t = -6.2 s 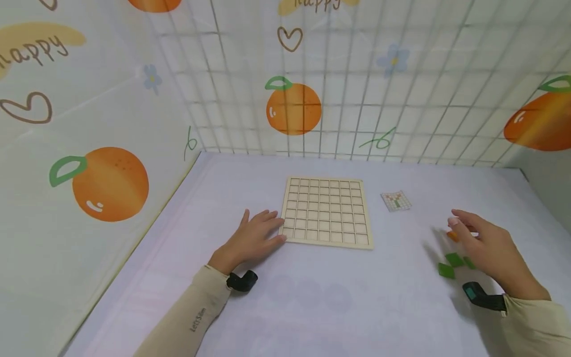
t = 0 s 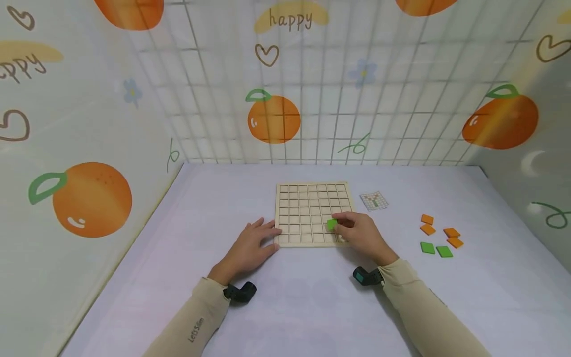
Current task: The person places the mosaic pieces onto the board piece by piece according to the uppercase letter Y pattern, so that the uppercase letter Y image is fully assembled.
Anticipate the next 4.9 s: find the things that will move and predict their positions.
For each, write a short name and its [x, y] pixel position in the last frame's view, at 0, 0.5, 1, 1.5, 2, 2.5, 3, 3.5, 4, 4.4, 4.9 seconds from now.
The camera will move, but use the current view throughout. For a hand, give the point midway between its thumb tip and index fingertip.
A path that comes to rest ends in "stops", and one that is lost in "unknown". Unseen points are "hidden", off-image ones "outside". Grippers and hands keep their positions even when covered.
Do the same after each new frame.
green square mosaic tile: [332, 224] [331, 224] [330, 225] [321, 225] [319, 226] stops
right hand: [331, 222] [331, 222] [331, 224] [321, 224] [318, 224] [315, 224] [315, 225] [324, 221] [361, 219] [398, 222] [435, 223]

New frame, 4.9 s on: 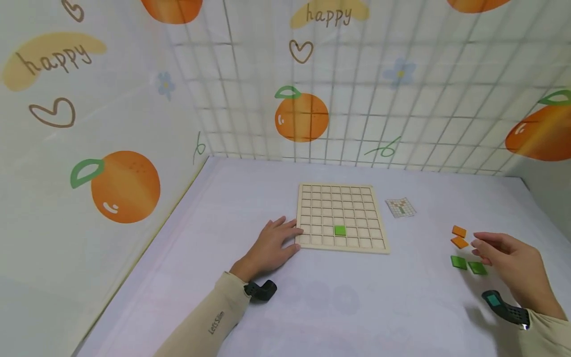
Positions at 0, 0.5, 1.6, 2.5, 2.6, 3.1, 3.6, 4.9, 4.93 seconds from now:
green square mosaic tile: [477, 268] [477, 268] [477, 268] [477, 268] [477, 268] [478, 268] [480, 268] [438, 237] [436, 236]
right hand: [469, 235] [482, 245] [477, 260] [479, 263] [479, 264] [480, 266] [477, 267] [433, 233] [431, 232]

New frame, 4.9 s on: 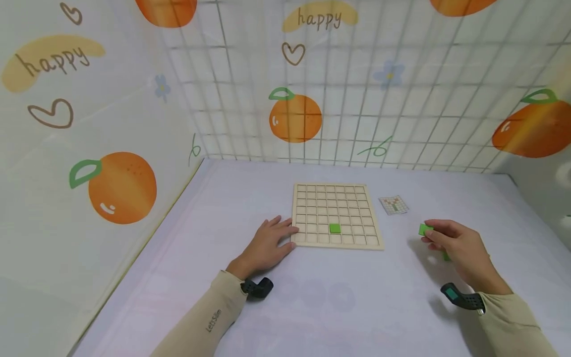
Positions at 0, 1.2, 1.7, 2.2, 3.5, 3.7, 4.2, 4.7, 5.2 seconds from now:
green square mosaic tile: [425, 230] [361, 212] [347, 213] [343, 213] [339, 215] [338, 216] stops
right hand: [421, 227] [358, 212] [346, 213] [342, 212] [337, 215] stops

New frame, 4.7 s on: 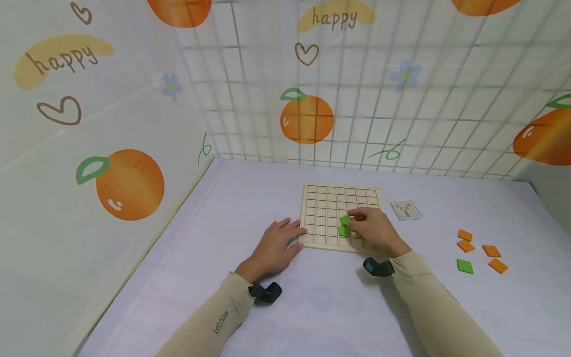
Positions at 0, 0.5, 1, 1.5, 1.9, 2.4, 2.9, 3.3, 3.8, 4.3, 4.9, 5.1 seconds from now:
right hand: [345, 219] [346, 218] [358, 215] [401, 224] [446, 232] [478, 246] [475, 257] [469, 257] [467, 261] [463, 264] [458, 263] [458, 261]

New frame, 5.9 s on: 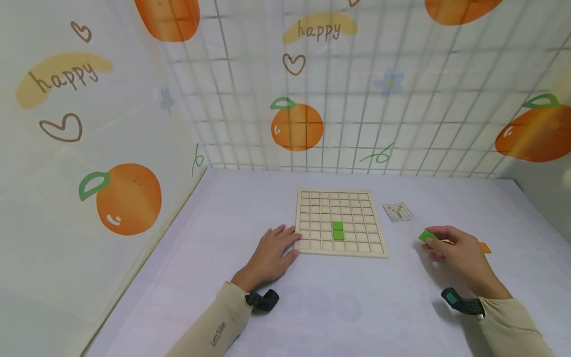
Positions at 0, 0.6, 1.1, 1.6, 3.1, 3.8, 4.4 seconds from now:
green square mosaic tile: [426, 236] [383, 219] [368, 217] [353, 213] [341, 215] stops
right hand: [422, 233] [382, 216] [368, 215] [352, 212] [339, 212] stops

